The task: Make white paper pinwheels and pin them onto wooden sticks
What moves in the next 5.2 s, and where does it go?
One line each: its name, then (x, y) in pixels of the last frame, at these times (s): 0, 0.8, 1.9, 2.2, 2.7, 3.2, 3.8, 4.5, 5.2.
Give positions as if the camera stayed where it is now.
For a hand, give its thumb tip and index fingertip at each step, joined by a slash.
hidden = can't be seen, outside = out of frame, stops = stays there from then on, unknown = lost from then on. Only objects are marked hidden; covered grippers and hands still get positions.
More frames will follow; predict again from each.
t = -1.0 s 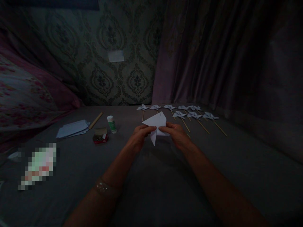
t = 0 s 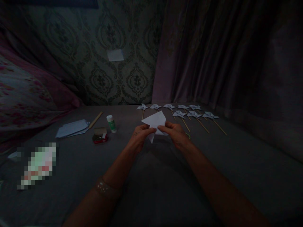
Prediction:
left hand: (158, 130)/(156, 129) (156, 128)/(155, 129) (156, 135)/(155, 135) (156, 134)/(154, 135) (154, 133)/(152, 135) unknown
right hand: (158, 127)/(158, 126) (156, 128)/(156, 128) (165, 121)/(165, 122) (163, 123)/(162, 124) (162, 126)/(161, 127) (162, 125)/(162, 125) (157, 130)/(156, 131) stops

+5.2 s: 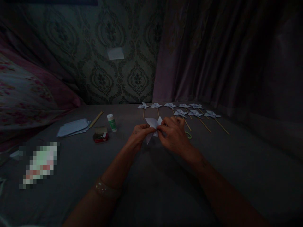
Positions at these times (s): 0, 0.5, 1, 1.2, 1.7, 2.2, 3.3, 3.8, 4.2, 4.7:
right hand: (159, 131)/(156, 131) (159, 132)/(155, 132) (169, 119)/(165, 117) (169, 117)/(167, 115) (168, 122)/(167, 122) (166, 127)/(165, 125) (158, 128)/(156, 128) (159, 128)/(156, 128) (159, 128)/(156, 128) (162, 131)/(155, 128)

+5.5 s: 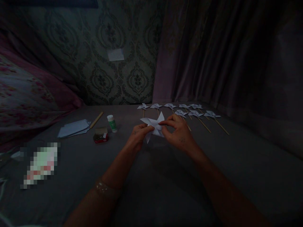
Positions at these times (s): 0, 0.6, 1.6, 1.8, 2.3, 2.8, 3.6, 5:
right hand: (163, 127)/(158, 125) (160, 127)/(161, 127) (162, 121)/(164, 118) (164, 119)/(164, 119) (158, 128)/(159, 130) (159, 129)/(160, 129) (158, 128)/(159, 129) (157, 126)/(158, 128)

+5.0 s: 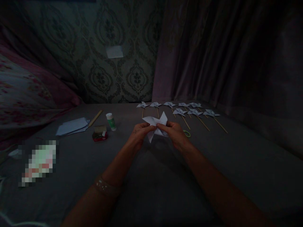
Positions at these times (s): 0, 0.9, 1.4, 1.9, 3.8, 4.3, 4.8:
white paper pinwheel: (156, 126) (156, 126) (107, 119) (81, 125) hidden hidden (83, 128)
left hand: (156, 127)/(156, 127) (156, 127)/(155, 128) (106, 120)/(106, 116) (81, 127)/(78, 122) unknown
right hand: (157, 124)/(157, 126) (155, 123)/(156, 126) (153, 129)/(153, 133) (146, 141)/(147, 144) (96, 139)/(98, 137) stops

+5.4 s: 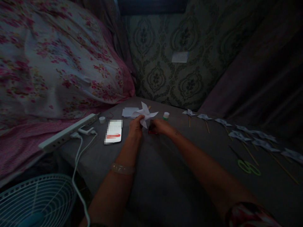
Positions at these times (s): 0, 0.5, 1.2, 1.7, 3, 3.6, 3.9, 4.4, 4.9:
white paper pinwheel: (146, 115) (154, 118) (167, 122) (199, 130) (205, 136) (208, 139) (209, 139) stops
small metal thumbtack: hidden (160, 127) (207, 151) (207, 152) (209, 140) (209, 142) stops
right hand: (153, 129)/(151, 128) (163, 130)/(159, 129) (210, 152)/(205, 148) (209, 152)/(204, 150) (210, 140)/(210, 139) (213, 142)/(209, 143) (214, 142)/(210, 143) stops

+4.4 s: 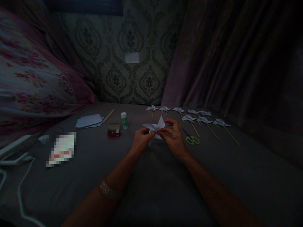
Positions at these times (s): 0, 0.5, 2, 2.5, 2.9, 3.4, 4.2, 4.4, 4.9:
white paper pinwheel: (156, 130) (156, 130) (158, 130) (157, 130) (157, 133) (159, 134) (158, 137) stops
left hand: (156, 132)/(156, 133) (156, 133)/(157, 133) (159, 135)/(159, 131) (159, 134)/(158, 130) (160, 135)/(159, 132) (160, 136)/(158, 134) (160, 137)/(157, 136) stops
right hand: (159, 131)/(158, 133) (159, 131)/(158, 134) (159, 133)/(159, 133) (159, 132)/(164, 128) (158, 133)/(158, 131) (158, 134)/(158, 133) (157, 136)/(157, 135) (156, 136)/(158, 135) (156, 136)/(159, 137)

